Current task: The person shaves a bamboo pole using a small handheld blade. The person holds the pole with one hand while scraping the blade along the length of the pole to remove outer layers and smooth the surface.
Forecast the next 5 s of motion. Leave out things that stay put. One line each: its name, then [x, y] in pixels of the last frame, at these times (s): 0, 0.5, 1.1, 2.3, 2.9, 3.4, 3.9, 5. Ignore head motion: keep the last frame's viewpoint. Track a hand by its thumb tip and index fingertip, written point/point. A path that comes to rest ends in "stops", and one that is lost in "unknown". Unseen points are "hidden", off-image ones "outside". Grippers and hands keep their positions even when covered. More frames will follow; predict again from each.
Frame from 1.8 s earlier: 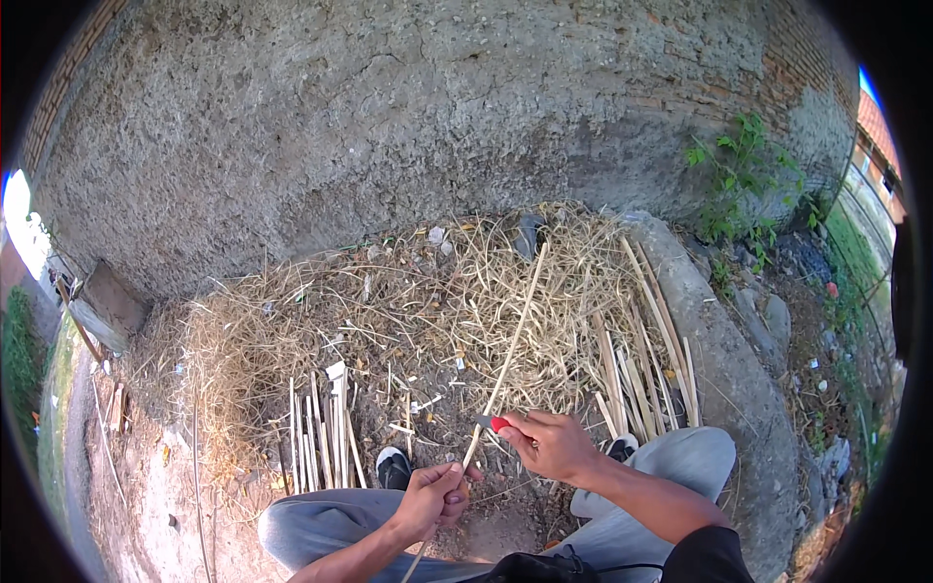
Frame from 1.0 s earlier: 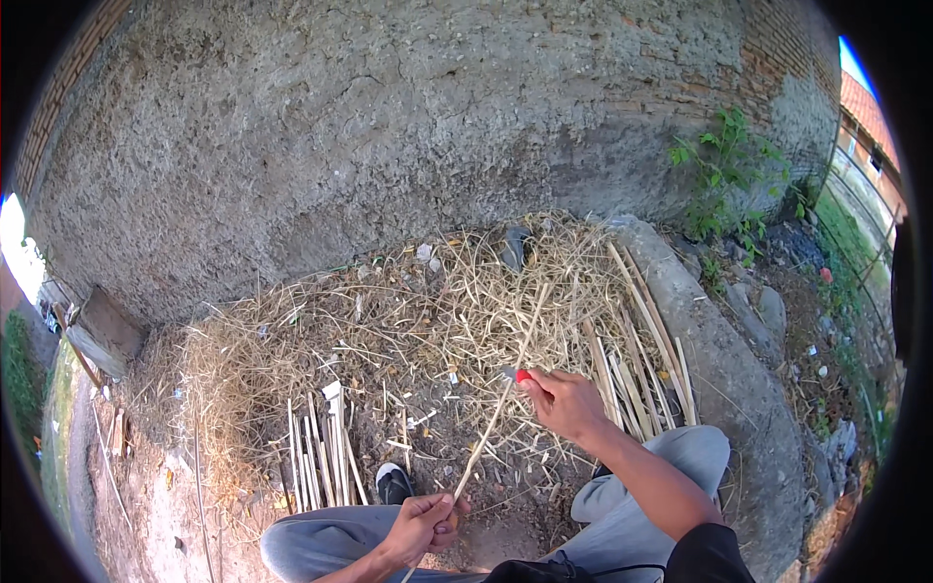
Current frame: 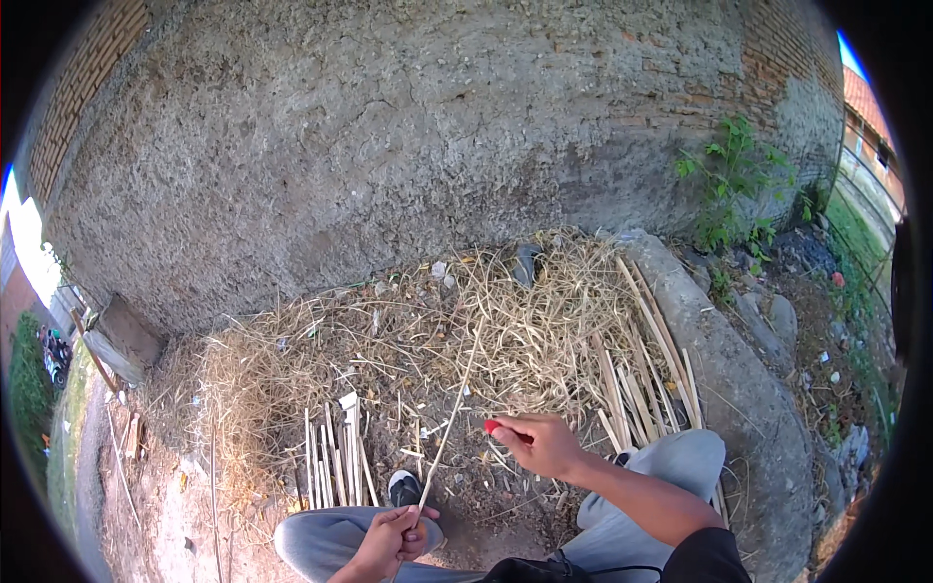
long thin bamboo strip: [439, 455] [477, 437] [484, 439] [365, 467] [320, 329] [405, 232] [432, 273] [486, 397]
red utility knife: [496, 427] [498, 436] [509, 409] [567, 372] [548, 401] [538, 405] [559, 387] [501, 432]
left hand: [413, 506]/[429, 513] [454, 480]/[473, 487] [455, 494]/[472, 506] [344, 508]/[336, 498] [396, 389]/[389, 361] [496, 379]/[487, 365] [409, 394]/[424, 388] [469, 451]/[482, 456]
right hand: [499, 428]/[498, 416] [498, 443]/[501, 427] [513, 415]/[517, 398] [543, 367]/[542, 369] [519, 412]/[519, 408] [508, 409]/[505, 409] [533, 378]/[528, 392] [499, 441]/[517, 432]

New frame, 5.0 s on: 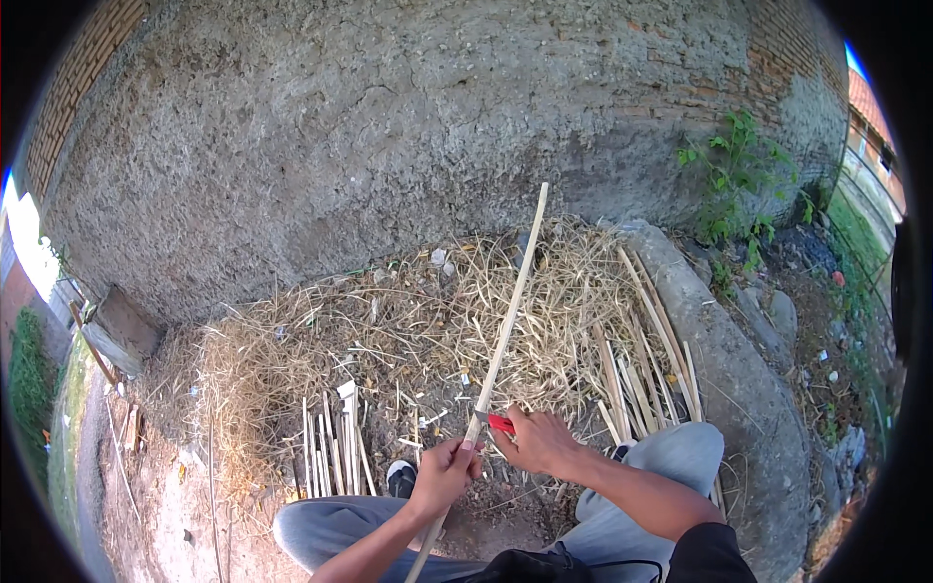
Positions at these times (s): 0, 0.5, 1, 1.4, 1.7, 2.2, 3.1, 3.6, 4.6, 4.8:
long thin bamboo strip: [487, 388] [469, 398] [480, 396] [490, 412] [482, 401] [473, 400] [491, 428] [453, 384] [484, 370] [480, 376]
red utility knife: [501, 424] [485, 434] [484, 439] [515, 389] [508, 377] [497, 384] [558, 341] [528, 361] [487, 423] [484, 424]
left hand: [469, 444]/[482, 449] [453, 445]/[470, 451] [466, 450]/[476, 462] [467, 464]/[477, 479] [461, 462]/[467, 478] [448, 470]/[455, 484] [406, 551]/[408, 560] [404, 518]/[416, 530] [464, 439]/[472, 450] [465, 440]/[469, 454]
right hand: [499, 433]/[518, 424] [495, 442]/[496, 432] [488, 446]/[496, 440] [512, 395]/[522, 397] [509, 385]/[516, 383] [499, 389]/[505, 387] [558, 343]/[566, 349] [530, 368]/[532, 375] [489, 429]/[499, 428] [488, 432]/[497, 428]

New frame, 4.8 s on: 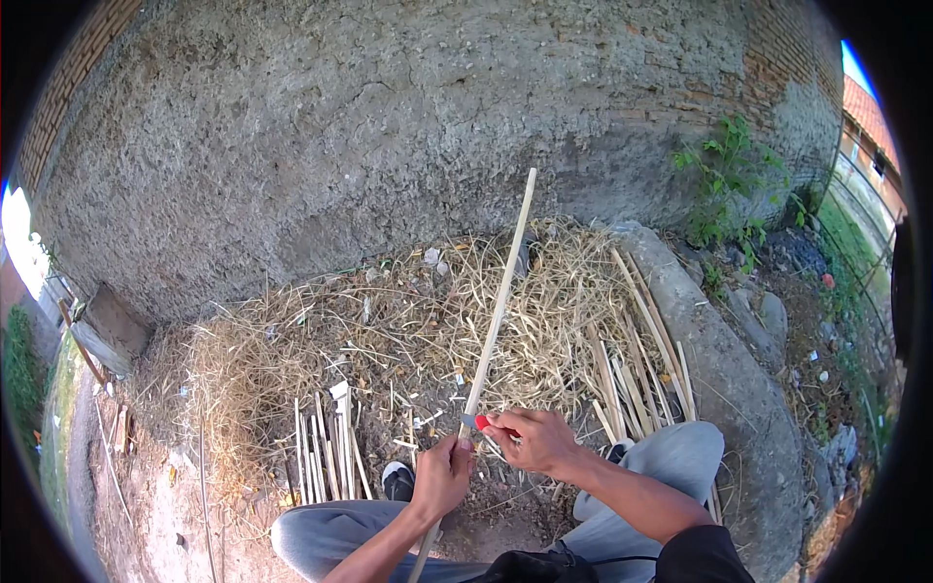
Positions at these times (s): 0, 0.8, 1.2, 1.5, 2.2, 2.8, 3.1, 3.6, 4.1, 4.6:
long thin bamboo strip: [480, 376] [501, 374] [489, 377] [484, 383] [481, 404] [495, 417] [487, 421] [484, 443] [429, 441] [480, 426]
red utility knife: [485, 424] [522, 361] [505, 368] [505, 364] [512, 357] [562, 325] [553, 331] [542, 353] [595, 326] [577, 390]
left hand: [466, 441]/[470, 455] [466, 477]/[467, 488] [454, 489]/[458, 497] [448, 498]/[453, 503] [426, 541]/[427, 550] [402, 576]/outside outside outside outside [418, 574]/outside
right hand: [489, 432]/[498, 428] [524, 367]/[530, 370] [507, 374]/[517, 377] [507, 372]/[518, 376] [516, 363]/[522, 362] [563, 329]/[566, 335] [556, 337]/[563, 341] [545, 360]/[552, 363] [595, 328]/[596, 338] [549, 382]/[549, 393]

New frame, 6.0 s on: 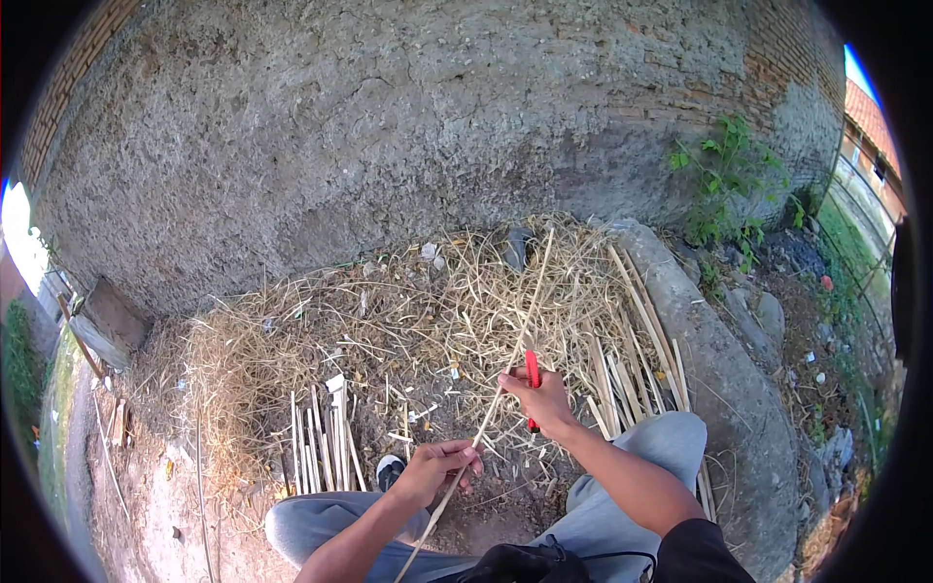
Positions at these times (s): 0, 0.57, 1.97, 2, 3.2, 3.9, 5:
long thin bamboo strip: [491, 410] [486, 409] [501, 395] [504, 394] [479, 392] [481, 378] [501, 379]
red utility knife: [534, 382] [524, 396] [531, 377] [529, 379] [484, 428] [485, 412] [535, 366]
left hand: [470, 449]/[481, 450] [466, 439]/[484, 439] [472, 448]/[491, 459] [473, 446]/[490, 457] [457, 446]/[469, 457] [458, 442]/[467, 455] [454, 462]/[464, 470]
right hand: [502, 376]/[502, 382] [511, 385]/[504, 387] [511, 370]/[508, 378] [504, 376]/[504, 384] [486, 439]/[496, 436] [487, 421]/[498, 418] [527, 369]/[529, 366]

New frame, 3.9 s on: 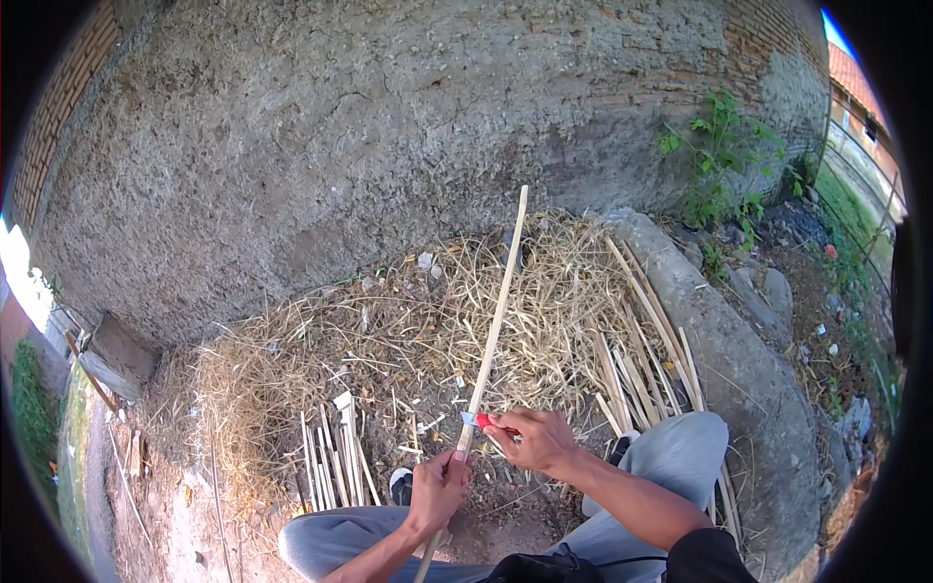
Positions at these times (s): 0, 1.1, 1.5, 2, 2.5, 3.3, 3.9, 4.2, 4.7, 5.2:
long thin bamboo strip: [480, 386] [500, 386] [494, 386] [491, 379] [492, 379] [489, 390] [483, 385] [483, 386] [495, 397] [483, 421]
red utility knife: [485, 421] [534, 371] [523, 379] [524, 376] [521, 383] [489, 433] [486, 423] [489, 413] [524, 372] [525, 366]
left hand: [461, 453]/[471, 465] [458, 473]/[470, 479] [453, 474]/[465, 478] [450, 473]/[461, 479] [451, 473]/[462, 479] [453, 470]/[460, 484] [455, 473]/[460, 482] [453, 478]/[459, 485] [454, 504]/[451, 513] [410, 570]/[413, 569]
right hand: [488, 430]/[499, 426] [525, 374]/[528, 370] [515, 390]/[527, 380] [512, 389]/[520, 375] [513, 392]/[518, 382] [492, 443]/[499, 439] [491, 435]/[498, 431] [495, 419]/[503, 418] [525, 376]/[531, 377] [534, 374]/[536, 372]

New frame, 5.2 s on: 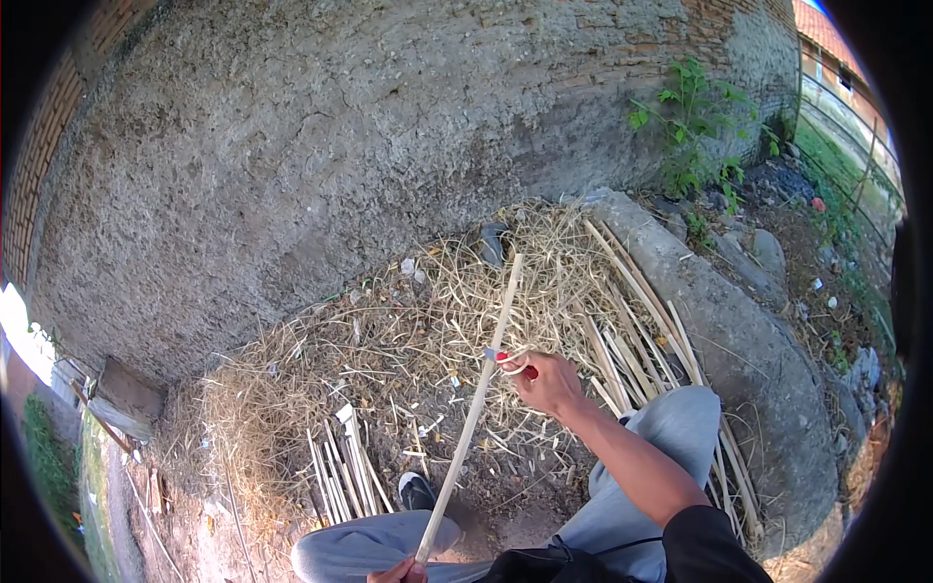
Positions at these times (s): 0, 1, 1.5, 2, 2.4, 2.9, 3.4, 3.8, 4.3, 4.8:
long thin bamboo strip: [472, 420] [413, 467] [421, 457] [429, 457] [462, 475] [457, 476] [455, 460] [444, 460] [454, 471] [454, 473]
red utility knife: [507, 361] [562, 350] [532, 415] [536, 364] [535, 358] [544, 350] [538, 353] [511, 367] [488, 377] [488, 392]
left hand: [418, 570]/[422, 569] outside outside outside outside outside [479, 473]/[457, 449] [460, 425]/[463, 435] [460, 436]/[475, 446] [454, 442]/[463, 458]
right hand: [516, 368]/[519, 366] [563, 325]/[554, 341] [533, 431]/[540, 420] [507, 371]/[511, 382] [509, 355]/[507, 359] [516, 345]/[515, 350] [508, 347]/[517, 357] [511, 373]/[523, 372] [492, 385]/[492, 365] [488, 399]/[501, 398]

